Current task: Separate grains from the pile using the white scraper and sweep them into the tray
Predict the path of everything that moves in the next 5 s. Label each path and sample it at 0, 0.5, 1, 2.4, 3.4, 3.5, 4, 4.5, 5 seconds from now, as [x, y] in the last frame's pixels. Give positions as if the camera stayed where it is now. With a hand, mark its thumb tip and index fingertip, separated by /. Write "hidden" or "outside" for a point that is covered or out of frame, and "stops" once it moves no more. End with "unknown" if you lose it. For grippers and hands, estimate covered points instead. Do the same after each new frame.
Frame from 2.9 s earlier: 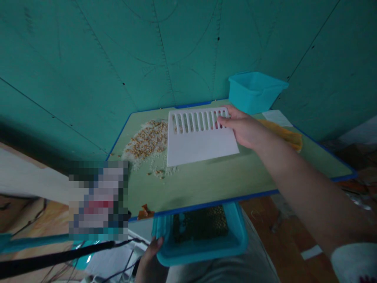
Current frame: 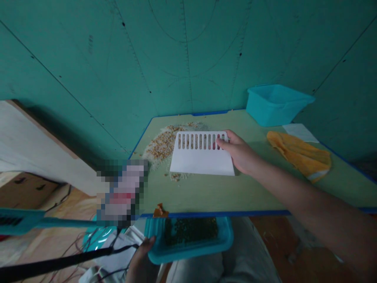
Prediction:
shallow teal tray with grains: [190, 238] [190, 238] [191, 239] [191, 240] [181, 239] [178, 240] [176, 241] [179, 241] [180, 242]
left hand: [153, 235]/[158, 225] [153, 236]/[159, 225] [157, 238]/[157, 228] [154, 239]/[155, 230] [143, 243]/[150, 226] [139, 244]/[147, 229] [139, 244]/[140, 231] [143, 245]/[144, 242] [144, 246]/[145, 239]
right hand: [214, 140]/[217, 138] [212, 143]/[214, 140] [209, 148]/[211, 143] [211, 168]/[212, 161] [211, 147]/[215, 143] [208, 150]/[213, 145] [201, 163]/[203, 157] [198, 172]/[200, 164] [201, 169]/[202, 162]

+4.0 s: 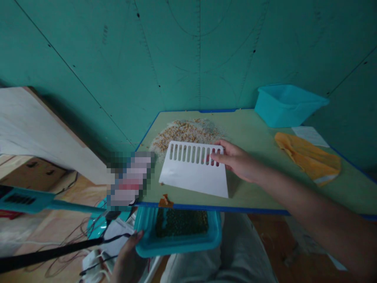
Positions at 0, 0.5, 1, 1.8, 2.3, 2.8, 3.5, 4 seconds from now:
shallow teal tray with grains: [178, 230] [181, 230] [183, 231] [184, 231] [185, 231] [185, 231] [186, 232] [190, 234]
left hand: [144, 229]/[145, 218] [148, 230]/[149, 228] [148, 231]/[149, 225] [148, 232]/[148, 224] [149, 231]/[151, 220] [150, 230]/[151, 222] [150, 229]/[155, 218] [155, 231]/[160, 225]
right hand: [208, 157]/[210, 152] [205, 165]/[207, 158] [208, 163]/[209, 157] [207, 166]/[208, 159] [209, 166]/[210, 160] [210, 166]/[210, 162] [255, 130]/[257, 123] [194, 182]/[201, 178]

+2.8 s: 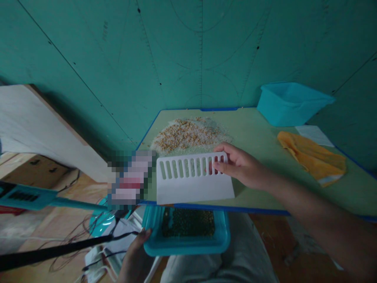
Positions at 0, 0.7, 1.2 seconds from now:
left hand: [151, 228]/[152, 221] [151, 227]/[156, 216] [156, 230]/[161, 224]
right hand: [212, 166]/[212, 161] [258, 129]/[261, 122] [196, 182]/[202, 177]

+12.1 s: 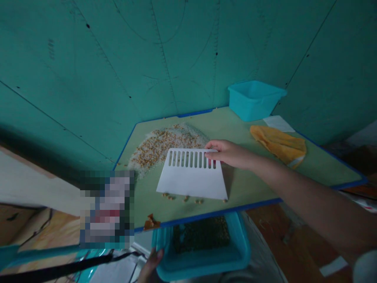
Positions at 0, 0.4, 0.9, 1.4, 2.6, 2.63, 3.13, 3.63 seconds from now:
shallow teal tray with grains: [202, 244] [223, 237] [216, 234] [203, 242] [191, 249] [190, 249] [185, 250] [184, 251]
loose yellow kernels: [186, 199] [180, 205] [176, 199] [176, 199] [176, 199] [176, 199] [173, 197] [176, 215]
left hand: [155, 248]/[159, 240] [183, 236]/[188, 223] [181, 234]/[183, 221] [168, 248]/[169, 242] [150, 259]/[154, 242] [149, 260]/[153, 242] [144, 262]/[147, 238] [145, 263]/[146, 247]
right hand: [204, 155]/[205, 155] [206, 155]/[206, 154] [274, 138]/[273, 140] [244, 157]/[244, 159] [210, 143]/[210, 143] [208, 143]/[207, 142] [193, 148]/[192, 148] [198, 163]/[197, 163]

